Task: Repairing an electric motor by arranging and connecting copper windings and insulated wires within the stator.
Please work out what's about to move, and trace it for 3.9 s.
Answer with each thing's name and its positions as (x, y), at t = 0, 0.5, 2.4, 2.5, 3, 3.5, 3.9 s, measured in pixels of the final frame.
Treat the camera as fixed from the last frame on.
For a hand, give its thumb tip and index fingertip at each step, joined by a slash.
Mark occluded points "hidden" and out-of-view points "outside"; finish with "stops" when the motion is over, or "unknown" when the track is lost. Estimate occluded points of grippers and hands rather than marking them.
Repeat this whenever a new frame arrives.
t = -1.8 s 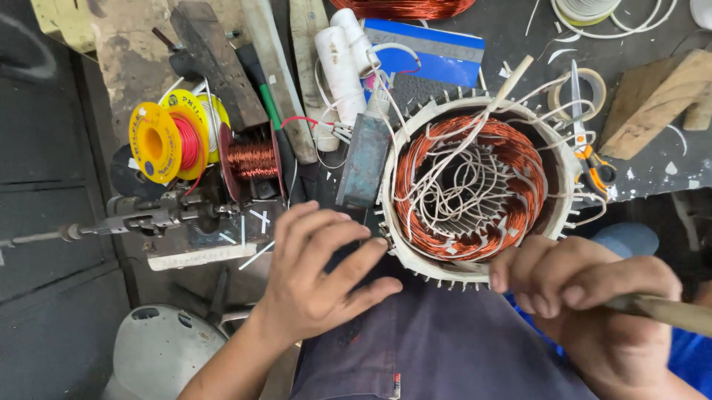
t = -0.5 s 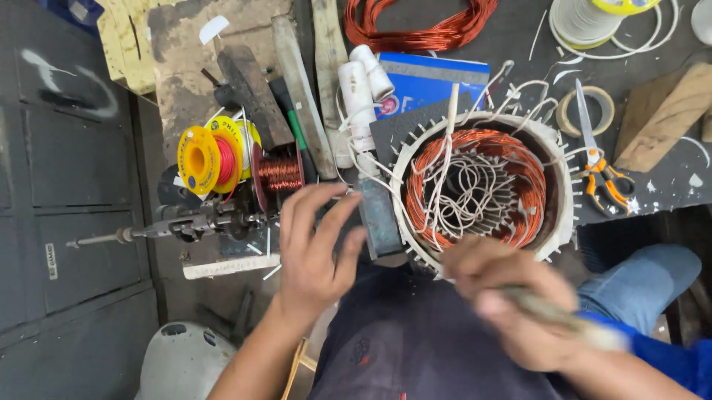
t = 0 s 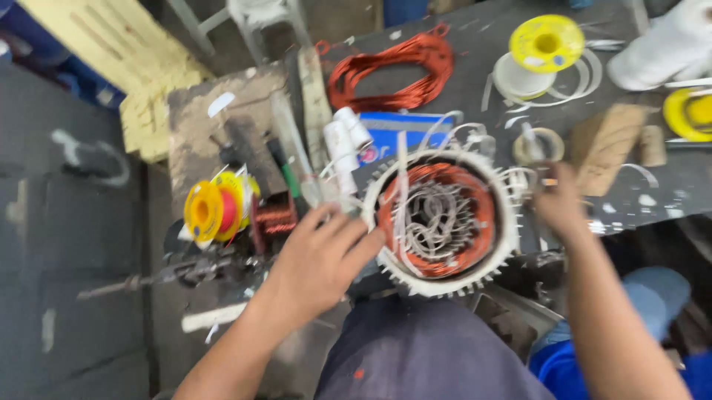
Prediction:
motor stator with copper windings: (439, 220) (444, 220) (399, 219) (440, 218) (457, 225) (453, 226) (437, 235)
wooden stick tool: (534, 150) (484, 177) stops
white-sleeved red lead wires: hidden (320, 188) (438, 251) (476, 279) (490, 279) (446, 278) (460, 269)
left hand: (358, 243)/(378, 238) (420, 287)/(426, 276) (379, 279)/(387, 277) (423, 287)/(433, 279) (344, 278)/(333, 253) (368, 293)/(373, 280) (362, 294)/(363, 304)
right hand: (531, 191)/(541, 166) (453, 323)/(431, 267) (527, 351)/(499, 323) (532, 337)/(501, 304) (553, 286)/(547, 279) (498, 294)/(484, 282) (477, 304)/(459, 281)

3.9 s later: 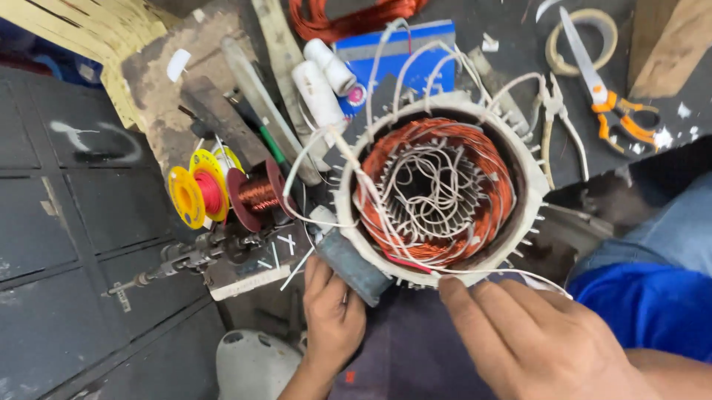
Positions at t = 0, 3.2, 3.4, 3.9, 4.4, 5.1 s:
motor stator with copper windings: (436, 191) (426, 186) (448, 180) (448, 184) (448, 186) (455, 176)
white-sleeved red lead wires: (445, 270) hidden (415, 256) (410, 265) (410, 261) (384, 255)
left hand: (352, 276)/(354, 288) (395, 298)/(402, 291) (377, 276)/(386, 265) (377, 272)/(383, 272) (374, 279)/(376, 289) (375, 268)/(382, 263)
right hand: (472, 308)/(449, 276) (440, 284)/(449, 277) (452, 276)/(421, 257) (439, 281)/(445, 277) (448, 272)/(463, 284) (423, 247)/(425, 256)

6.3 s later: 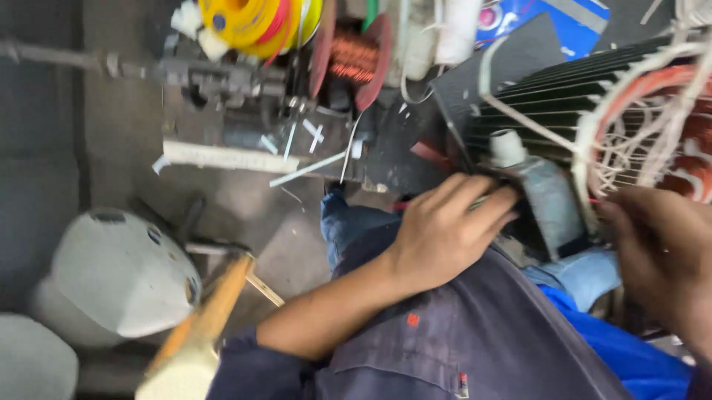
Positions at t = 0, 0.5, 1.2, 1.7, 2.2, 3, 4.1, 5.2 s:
motor stator with copper windings: (634, 150) (590, 142) (659, 145) (659, 145) (659, 145) (659, 145) (659, 145) (664, 148)
white-sleeved red lead wires: (484, 202) (392, 204) (549, 225) (557, 210) (544, 208) (517, 207) (564, 215) (690, 221)
left hand: (509, 206)/(511, 194) (496, 192)/(502, 205) (481, 201)/(484, 193) (447, 200)/(449, 198) (429, 201)/(427, 204) (402, 215)/(404, 224) (502, 221)/(496, 227) (648, 234)/(646, 210)
right hand: (609, 206)/(615, 200) (664, 193)/(664, 205) (626, 243)/(620, 214) outside outside (704, 259)/(674, 235) (669, 261)/(630, 230) (660, 255)/(619, 240)

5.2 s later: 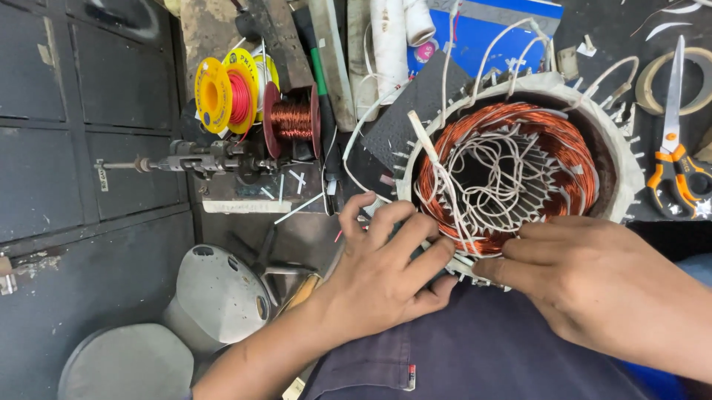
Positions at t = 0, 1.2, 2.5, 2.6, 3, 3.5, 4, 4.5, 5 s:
wooden stick tool: (568, 62) hidden hidden hidden hidden hidden hidden (633, 289) outside
white-sleeved red lead wires: (458, 261) (487, 259) (355, 244) stops
left hand: (451, 271)/(441, 250) (457, 279)/(455, 273) (452, 268)/(458, 280) (455, 269)/(461, 273) (460, 272)/(461, 264) (455, 267)/(457, 267) (462, 272)/(453, 262) (452, 266)/(445, 258) (440, 261)/(439, 257)
right hand: (524, 285)/(478, 271) (555, 302)/(511, 270) (556, 244)/(571, 249) (563, 252)/(569, 259) (541, 311)/(529, 269) outside (576, 108)/(590, 86) outside (486, 355)/(542, 365)

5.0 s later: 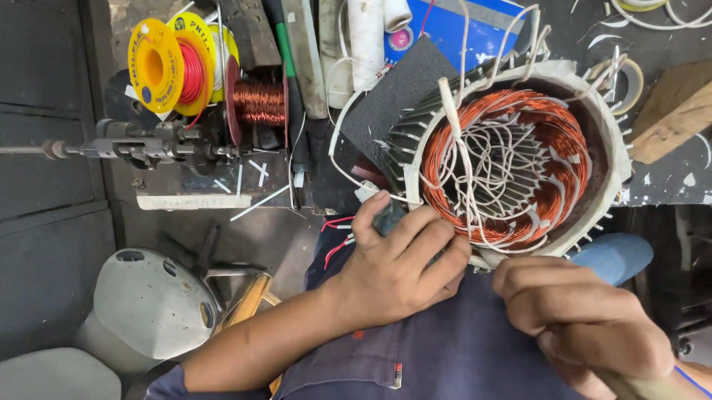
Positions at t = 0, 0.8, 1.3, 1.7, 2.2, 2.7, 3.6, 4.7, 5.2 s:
wooden stick tool: (623, 383) (597, 276) (696, 269) (605, 268) (695, 316) outside hidden hidden hidden
white-sleeved red lead wires: (339, 233) (339, 233) (339, 233) (339, 233) (339, 233) (346, 239) (360, 251) (363, 262) (364, 249)
left hand: (459, 251)/(455, 247) (453, 249)/(453, 253) (457, 250)/(455, 251) (452, 250)/(452, 251) (457, 250)/(457, 251) (462, 315)/(420, 243) (341, 263)/(356, 269) (323, 302)/(335, 300) (332, 298)/(343, 265)
right hand: (546, 346)/(587, 350) outside/(704, 354) (655, 299)/(640, 291) (631, 295)/(649, 309) (601, 309)/(608, 306) (621, 313)/(600, 313) (568, 343)/(562, 326) (651, 316)/(618, 286) (653, 303)/(650, 301)

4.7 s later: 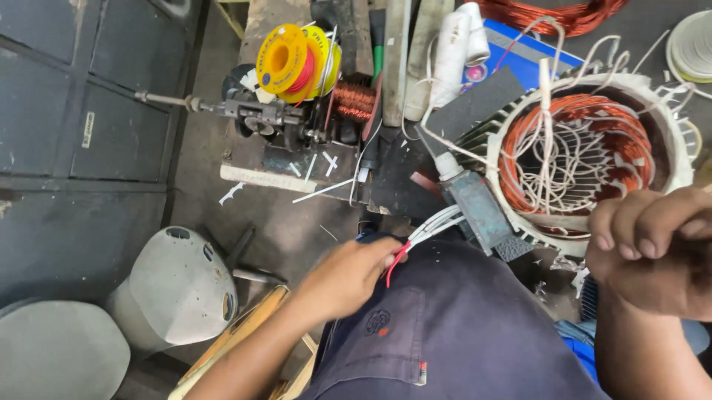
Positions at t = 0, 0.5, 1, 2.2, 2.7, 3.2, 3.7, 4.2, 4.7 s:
motor stator with copper windings: (581, 164) (581, 164) (581, 164) (578, 161) (566, 153) (557, 154) (575, 154) stops
white-sleeved red lead wires: (425, 231) (426, 223) (427, 226) hidden hidden hidden hidden (440, 103) (440, 103)
bunch of white-sleeved lead wires: (584, 56) (584, 56) (584, 56) (584, 56) (584, 56) (584, 56) (584, 56) outside outside
single white-sleeved lead wire: (668, 98) (668, 98) (668, 98) (668, 98) (668, 98) (668, 98) (690, 163) (709, 153) (709, 153)
left hand: (386, 256)/(394, 260) (391, 259)/(405, 234) (405, 242)/(416, 237) (491, 233)/(444, 207) (469, 150)/(456, 104) (463, 160)/(478, 102) (477, 181)/(463, 109) (621, 7)/(566, 22) (661, 51)/(660, 17)
right hand: outside/(679, 248) outside/(711, 256) unknown

